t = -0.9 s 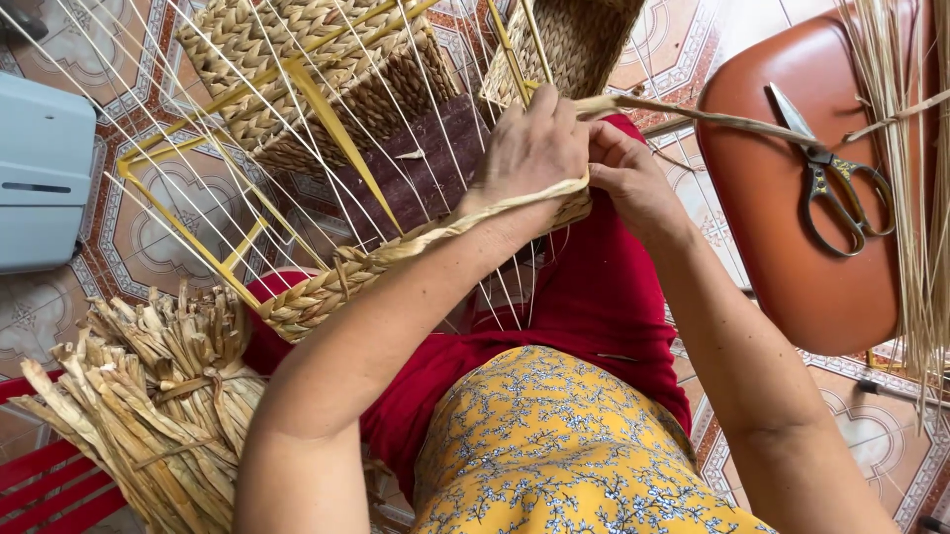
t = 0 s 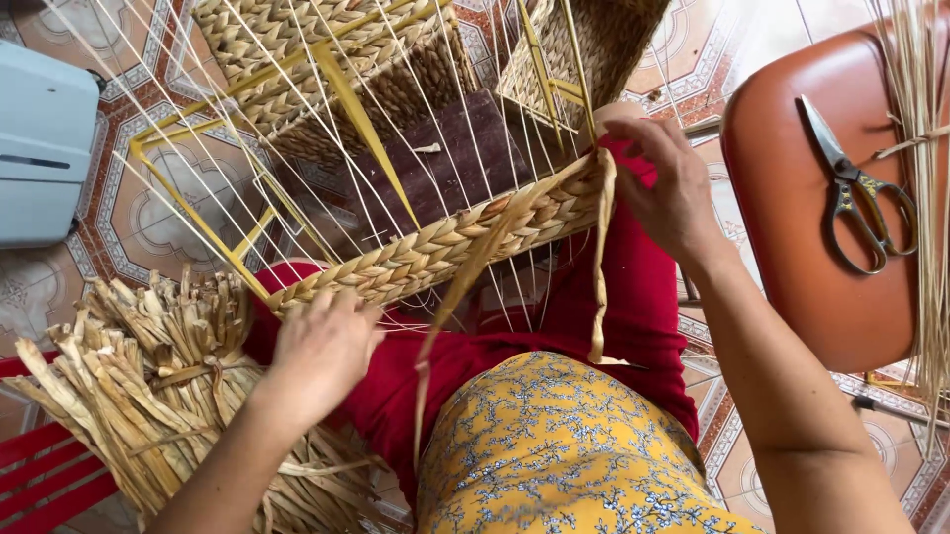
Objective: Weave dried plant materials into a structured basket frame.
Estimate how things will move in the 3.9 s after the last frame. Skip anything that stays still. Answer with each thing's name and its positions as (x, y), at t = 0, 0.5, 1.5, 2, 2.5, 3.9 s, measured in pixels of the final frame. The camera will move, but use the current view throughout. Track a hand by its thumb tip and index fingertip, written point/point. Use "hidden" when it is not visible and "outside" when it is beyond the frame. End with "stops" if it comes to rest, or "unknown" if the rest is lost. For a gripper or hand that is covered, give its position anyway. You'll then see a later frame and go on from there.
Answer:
pale twisted dried plant strand: (603, 252) (541, 229) (427, 91) (404, 139) (404, 139) hidden
flat tan dried plant strand: (463, 282) (473, 289) (461, 299) (456, 303) (464, 199) (423, 191)
left hand: (390, 332)/(382, 332) (567, 156)/(573, 125) (519, 168)/(508, 158) (513, 232)/(494, 168) (431, 217)/(457, 200) (509, 184)/(518, 140)
right hand: (612, 168)/(604, 134) (590, 150)/(584, 142) (575, 156)/(573, 142) (585, 130)/(585, 120) (569, 186)/(553, 156) (575, 178)/(567, 162)

